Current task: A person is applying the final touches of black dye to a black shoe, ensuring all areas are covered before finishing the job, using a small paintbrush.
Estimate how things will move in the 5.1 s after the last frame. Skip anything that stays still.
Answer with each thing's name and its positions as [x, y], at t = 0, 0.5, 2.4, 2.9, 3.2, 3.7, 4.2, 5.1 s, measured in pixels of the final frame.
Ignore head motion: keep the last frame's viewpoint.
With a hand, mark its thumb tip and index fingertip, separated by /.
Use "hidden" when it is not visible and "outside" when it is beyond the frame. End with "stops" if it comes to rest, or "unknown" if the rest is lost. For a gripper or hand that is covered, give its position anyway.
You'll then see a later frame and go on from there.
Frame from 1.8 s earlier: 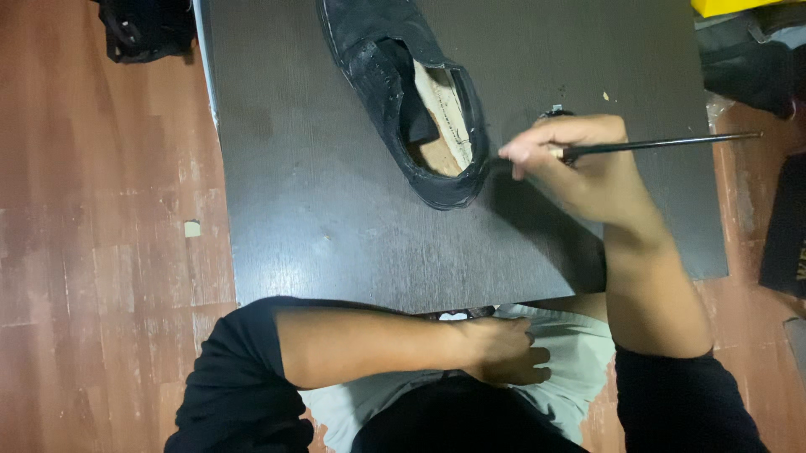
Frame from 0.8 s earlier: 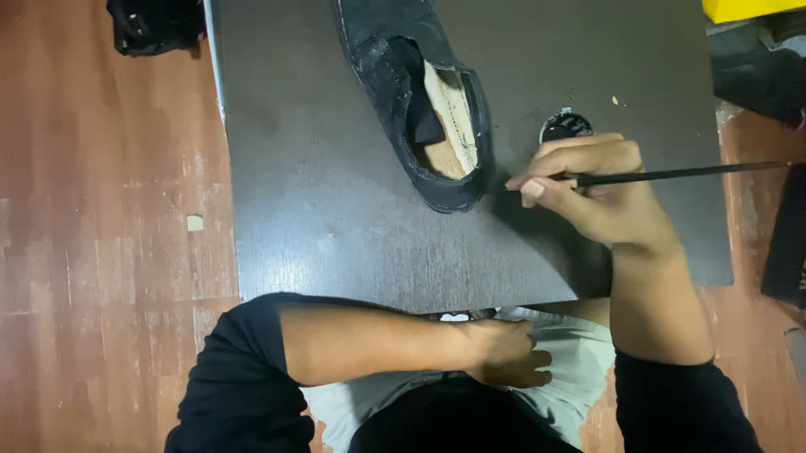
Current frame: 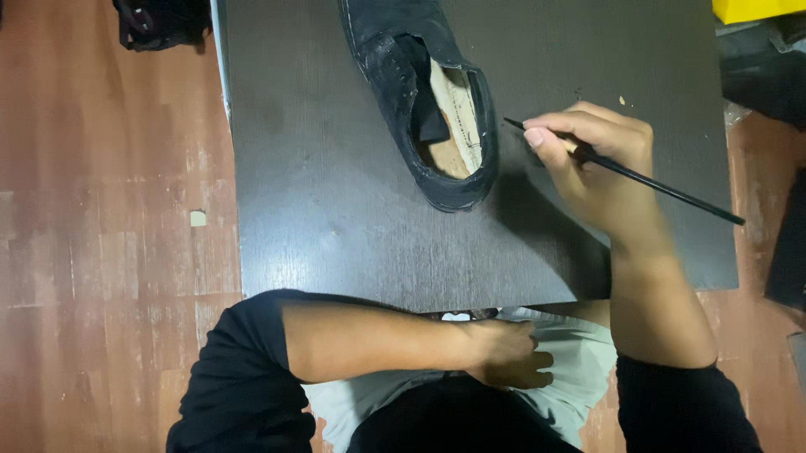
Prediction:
thin black paintbrush: [623, 171] [620, 185] hidden hidden hidden [661, 122] [658, 113] [665, 121]
left hand: [527, 379]/[543, 374] [522, 389]/[545, 380] [540, 373]/[557, 354] unknown
right hand: [531, 129]/[525, 134] [522, 150]/[520, 146] unknown

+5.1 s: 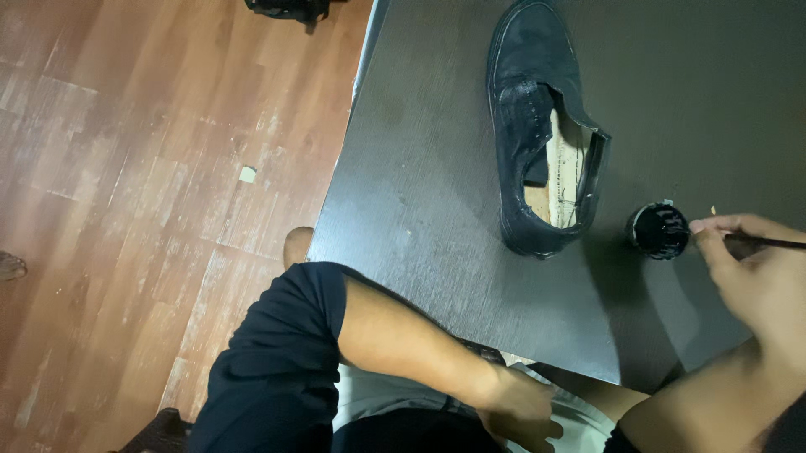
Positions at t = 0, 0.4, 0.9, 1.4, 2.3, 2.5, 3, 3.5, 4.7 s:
thin black paintbrush: [762, 240] [772, 241] [777, 247] [768, 287] [597, 349] [631, 369] [617, 368] [606, 363] [595, 319]
left hand: [507, 447]/[541, 448] [525, 439]/[538, 442] [527, 443]/[540, 442] [523, 443]/[545, 446] [529, 443]/[537, 440] [524, 439]/[533, 441] [526, 439]/[534, 437] [519, 441]/[534, 438] [525, 436]/[536, 438]
right hand: [699, 220]/[702, 225] [712, 223]/[707, 222] [700, 223]/[690, 234] [706, 236]/[687, 238] [535, 270]/[549, 261] [573, 293]/[572, 279] [554, 295]/[565, 284] [549, 290]/[555, 275] [555, 258]/[564, 255]

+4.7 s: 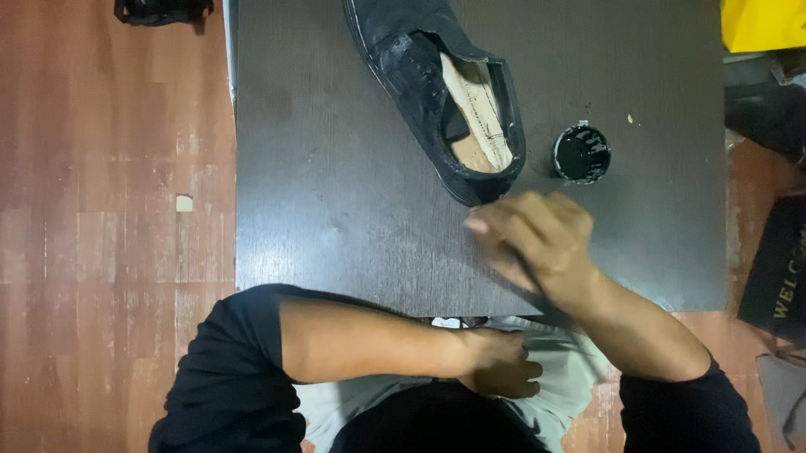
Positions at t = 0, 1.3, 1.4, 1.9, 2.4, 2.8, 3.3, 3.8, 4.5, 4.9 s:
thin black paintbrush: [526, 271] [576, 283] [542, 280] [583, 244] [558, 263] [561, 260] [567, 262] [557, 257] [551, 261] [557, 262]
left hand: [512, 385]/[523, 383] [512, 385]/[521, 384] [512, 386]/[524, 383] [514, 385]/[529, 383] [514, 388]/[523, 385] [513, 385]/[523, 383] [515, 382]/[520, 380] [516, 387]/[528, 384] [512, 385]/[523, 381] [527, 393]/[531, 375]
right hand: [475, 219]/[481, 214] [517, 211]/[513, 208] [478, 211]/[481, 206] [519, 181]/[514, 181] [490, 204]/[489, 193] [485, 208]/[488, 193] [480, 211]/[493, 193] [478, 205]/[491, 187] [474, 209]/[485, 193] [477, 208]/[488, 193]

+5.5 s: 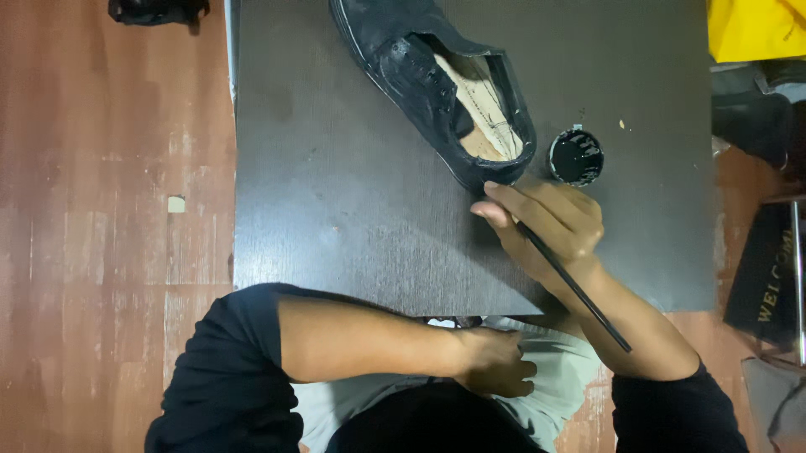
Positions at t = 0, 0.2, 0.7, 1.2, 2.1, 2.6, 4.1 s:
thin black paintbrush: [554, 263] [556, 261] [559, 262] [555, 261] [665, 228] [691, 172] [608, 210]
black canvas shoe: [435, 79] [435, 79] [435, 79] [435, 79] [435, 79] [435, 79] [439, 102]
right hand: [477, 208]/[488, 194] [477, 209]/[491, 192] [482, 207]/[495, 190] [478, 208]/[490, 190] [561, 175]/[555, 175] [613, 137]/[588, 154] [507, 199]/[503, 201]

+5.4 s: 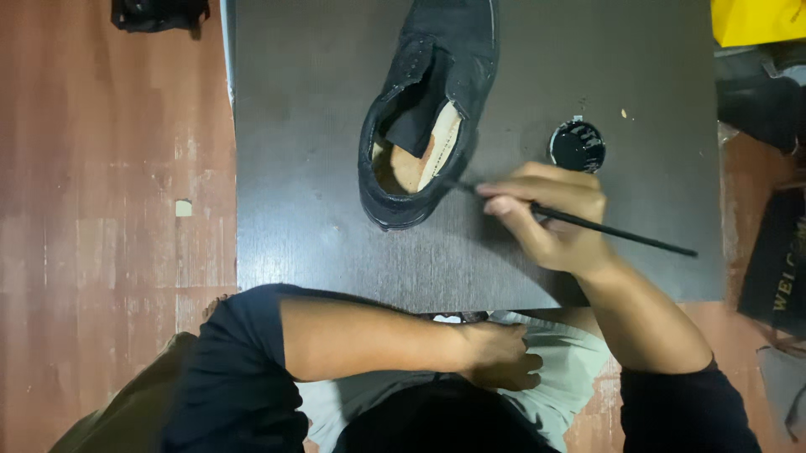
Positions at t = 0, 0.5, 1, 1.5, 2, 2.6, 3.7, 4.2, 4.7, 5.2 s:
thin black paintbrush: [570, 218] [646, 203] [590, 222] [601, 214] [762, 94] [708, 108] [602, 178] [585, 185] [590, 186] [586, 191]
left hand: [516, 377]/[526, 374] [501, 378]/[521, 369] [490, 352]/[496, 344] [493, 365]/[519, 348] [533, 417]/[556, 415] [519, 428]/[521, 424] [515, 419]/[524, 422] [516, 421]/[541, 421] [508, 422]/[517, 418] [508, 427]/[510, 414]
right hand: [492, 202]/[480, 189] [604, 145]/[584, 133] [555, 175]/[547, 157] [586, 158]/[581, 138] [687, 94]/[650, 122] [629, 117]/[628, 135] [536, 157]/[526, 148] [519, 160]/[504, 151] [526, 151]/[511, 145] [520, 155]/[507, 148]

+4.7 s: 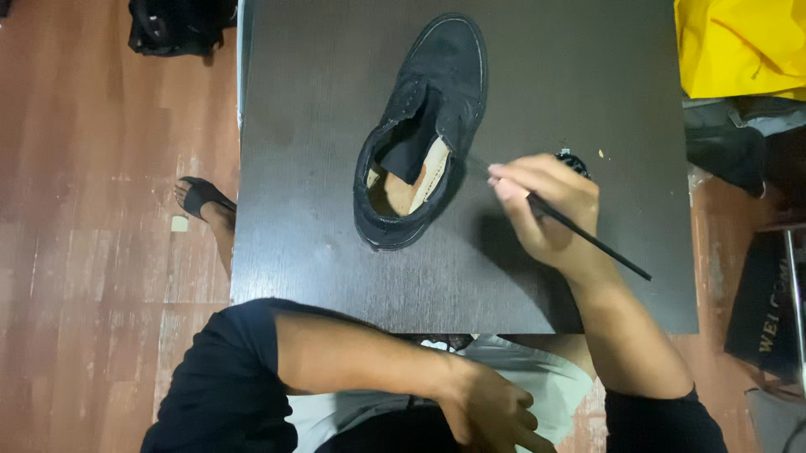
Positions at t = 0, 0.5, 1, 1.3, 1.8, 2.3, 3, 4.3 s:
thin black paintbrush: [559, 216] [555, 221] [546, 238] [520, 269] [526, 261] [525, 259] [542, 232] [598, 221]
left hand: [488, 449]/[497, 445] outside/[490, 441] outside/[496, 449] outside/[498, 451] outside outside outside outside
right hand: [502, 183]/[489, 177] [497, 186]/[485, 179] [480, 212]/[469, 203] [452, 251]/[437, 236] [454, 244]/[441, 234] [454, 246]/[441, 233] [496, 194]/[488, 178] [538, 179]/[525, 193]

